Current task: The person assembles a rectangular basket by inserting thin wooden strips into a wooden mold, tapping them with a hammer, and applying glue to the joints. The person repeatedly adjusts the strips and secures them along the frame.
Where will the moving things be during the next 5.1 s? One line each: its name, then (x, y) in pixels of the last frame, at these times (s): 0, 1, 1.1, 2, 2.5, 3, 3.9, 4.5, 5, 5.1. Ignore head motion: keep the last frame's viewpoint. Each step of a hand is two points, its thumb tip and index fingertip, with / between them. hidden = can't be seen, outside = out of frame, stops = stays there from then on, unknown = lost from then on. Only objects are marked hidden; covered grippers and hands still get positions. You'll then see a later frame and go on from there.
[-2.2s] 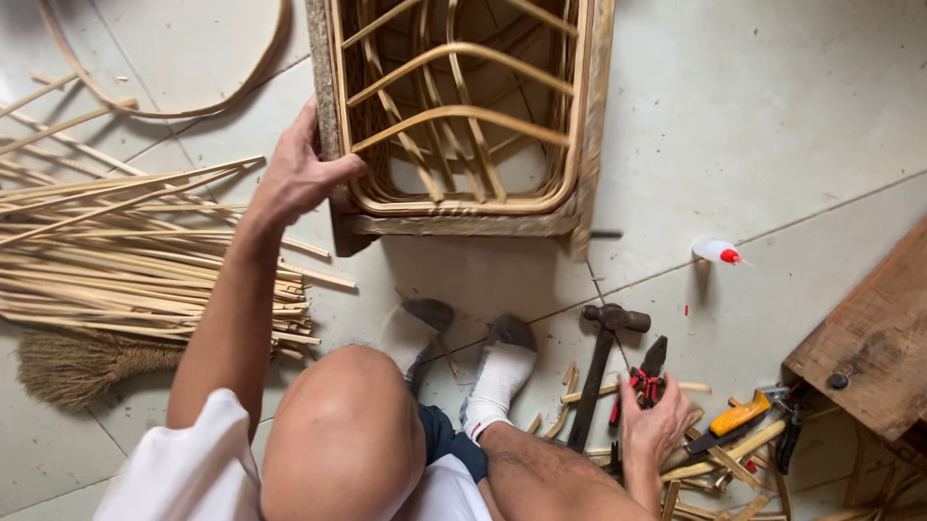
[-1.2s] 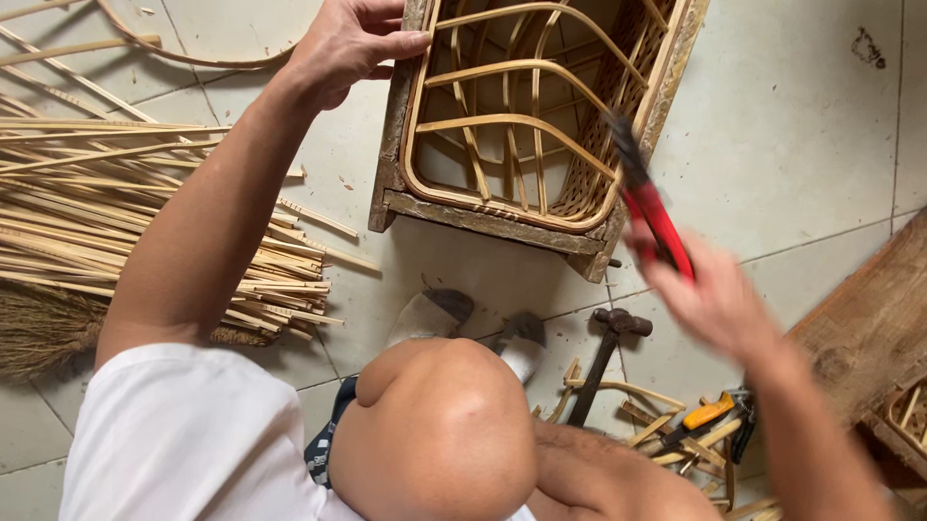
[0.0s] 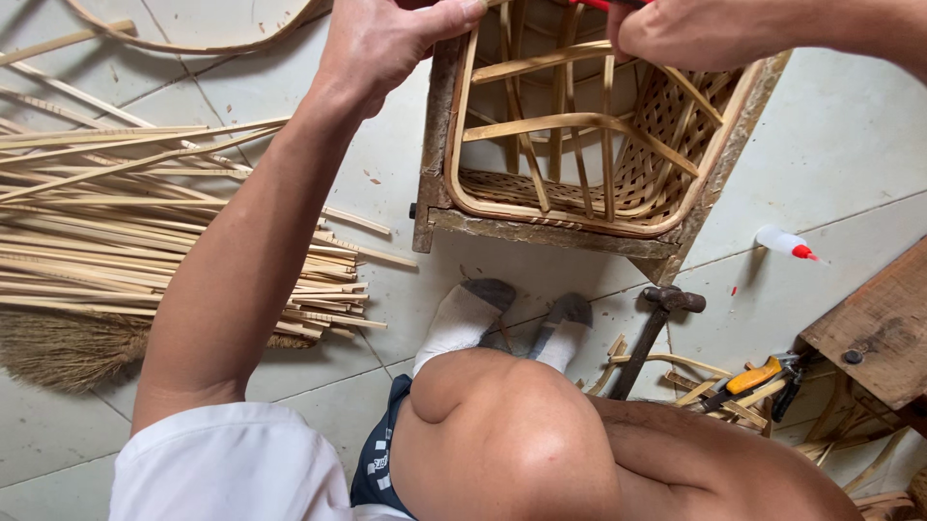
gray-brown wooden mold with basket: (582, 109) (579, 97) (582, 96) (630, 31) outside outside outside stops
red-handled pliers: (597, 4) (805, 117) (829, 273) (642, 369) (614, 385) (621, 393) stops
glue bottle with red cap: (782, 243) (782, 243) (782, 243) (782, 243) (782, 243) (782, 243) (782, 243) (799, 431) (793, 470) (793, 470)
left hand: (481, 4)/outside (408, 146)/(413, 109) (421, 187)/(411, 129) (492, 238)/(410, 156) (499, 191)/(443, 131) unknown
right hand: (653, 26)/(696, 22) (784, 226)/(766, 175) (789, 343)/(770, 309) (633, 368)/(632, 354) (625, 396)/(628, 385) (585, 434)/(592, 425) (711, 291)/(749, 292) (749, 388)/(765, 392) (736, 421)/(747, 443) (746, 437)/(759, 451)

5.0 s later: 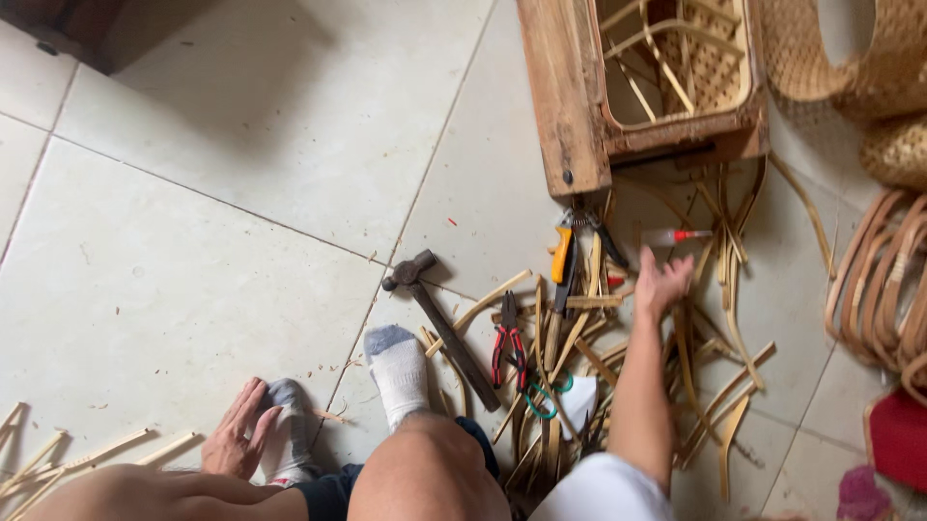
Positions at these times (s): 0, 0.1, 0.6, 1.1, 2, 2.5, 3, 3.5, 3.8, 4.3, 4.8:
reddish-brown wooden mold with basket: (652, 72) (652, 72) (631, 16) (503, 58) (526, 59) (531, 8) (330, 97) (296, 75) (323, 63) (287, 106) (270, 186)
glue bottle with red cap: (669, 236) (669, 236) (669, 236) (669, 236) (634, 260) (650, 256) (599, 190) (579, 129) stops
ball-peen hammer: (437, 321) (437, 321) (437, 321) (437, 321) (437, 321) (437, 321) (437, 321) (437, 321) (446, 290) (429, 286) (403, 280)
left hand: (278, 412)/(261, 380) (284, 412)/(266, 381) (282, 405)/(263, 380) (280, 412)/(265, 390) (510, 116)/(500, 52) (488, 138)/(475, 91) (361, 225)/(338, 189) (295, 240)/(271, 196) (291, 242)/(283, 196) (256, 279)/(239, 252) (224, 353)/(228, 316)
right hand: (641, 247)/(686, 249) (639, 255)/(677, 250) (574, 168)/(584, 168) (363, 73)/(379, 89) (643, 244)/(641, 264) (655, 246)/(658, 246) (593, 189)/(609, 181) (529, 240)/(532, 240) (449, 313)/(464, 295) (454, 383)/(459, 368) (407, 307)/(408, 282)

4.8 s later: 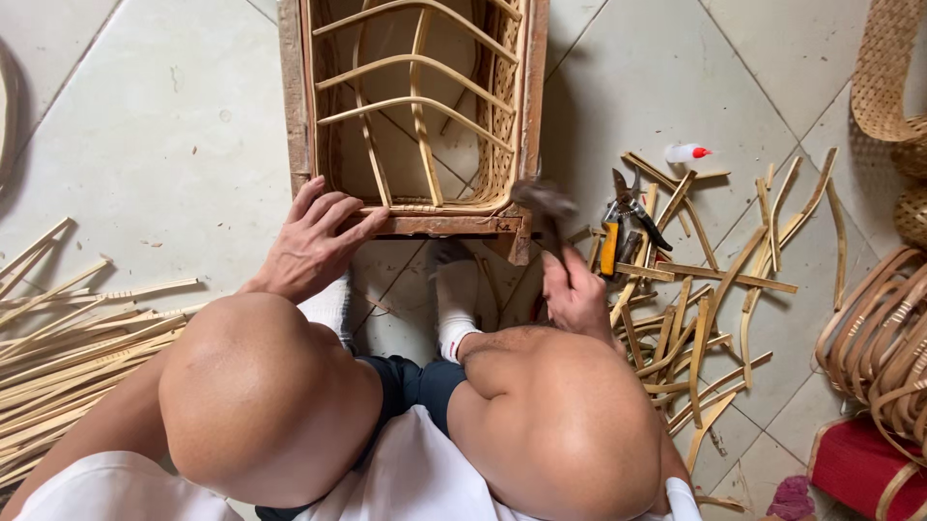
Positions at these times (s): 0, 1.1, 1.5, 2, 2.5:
reddish-brown wooden mold with basket: (416, 87) (420, 92) (411, 62) (386, 64) (388, 57)
ball-peen hammer: (550, 232) (339, 226) (297, 90) outside outside
left hand: (350, 238)/(384, 204) (269, 194)/(294, 170) (296, 187)/(298, 165) (305, 115)/(286, 85) (300, 111)/(281, 88)
right hand: (553, 258)/(553, 235) (387, 250)/(365, 212) (339, 125)/(327, 89) outside outside

